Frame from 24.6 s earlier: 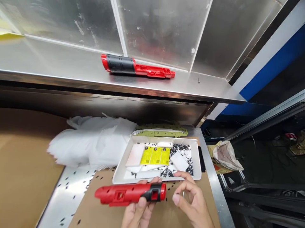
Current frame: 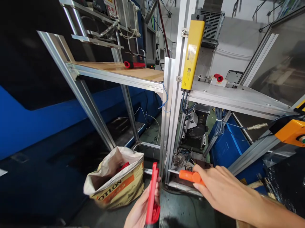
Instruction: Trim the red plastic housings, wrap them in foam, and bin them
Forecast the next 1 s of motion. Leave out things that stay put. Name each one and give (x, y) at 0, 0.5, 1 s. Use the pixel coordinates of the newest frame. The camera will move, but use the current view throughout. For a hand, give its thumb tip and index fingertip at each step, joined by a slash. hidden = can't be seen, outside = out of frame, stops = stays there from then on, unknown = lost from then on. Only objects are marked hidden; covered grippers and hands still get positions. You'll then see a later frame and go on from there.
red and black plastic housing: (153, 198) (150, 195) (151, 183)
orange air blow gun: (192, 177) (184, 208) (190, 199)
left hand: (159, 187)/(157, 181) (160, 179)/(156, 175) (149, 178)/(151, 169)
right hand: (197, 192)/(191, 181) (197, 207)/(192, 194) (202, 217)/(197, 204)

